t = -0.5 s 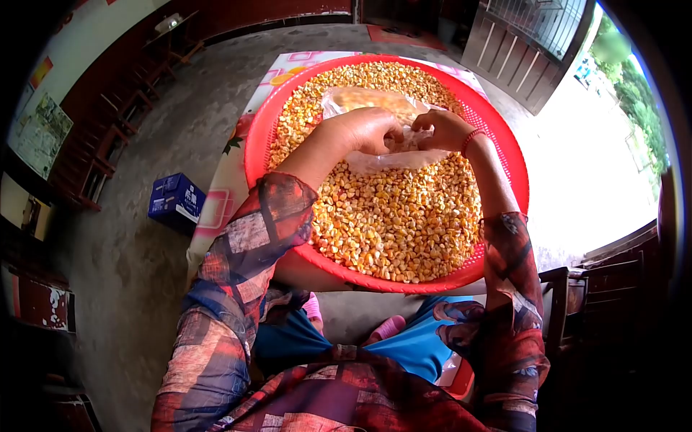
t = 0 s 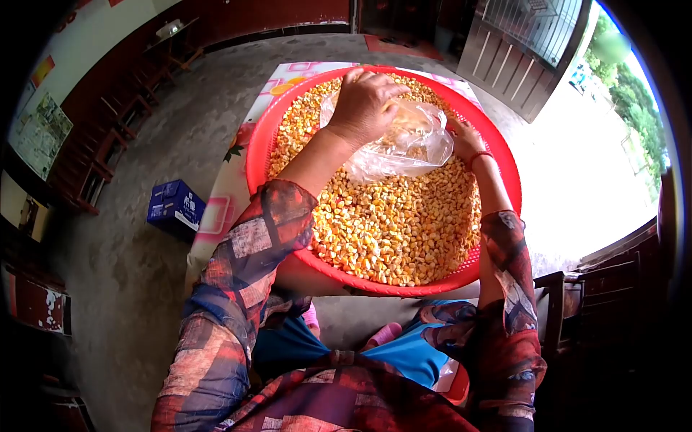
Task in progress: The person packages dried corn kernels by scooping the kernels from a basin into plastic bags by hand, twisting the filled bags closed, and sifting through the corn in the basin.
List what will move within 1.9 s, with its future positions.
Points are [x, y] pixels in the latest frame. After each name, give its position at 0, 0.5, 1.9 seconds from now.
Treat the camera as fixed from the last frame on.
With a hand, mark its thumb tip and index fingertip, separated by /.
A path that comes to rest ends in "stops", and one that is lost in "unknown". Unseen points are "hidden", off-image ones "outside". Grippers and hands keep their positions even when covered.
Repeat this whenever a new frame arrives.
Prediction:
left hand: [400, 109]/[409, 93] [359, 120]/[341, 86] [359, 120]/[372, 114]
right hand: [441, 132]/[446, 119] [432, 136]/[436, 129] [435, 141]/[431, 125]

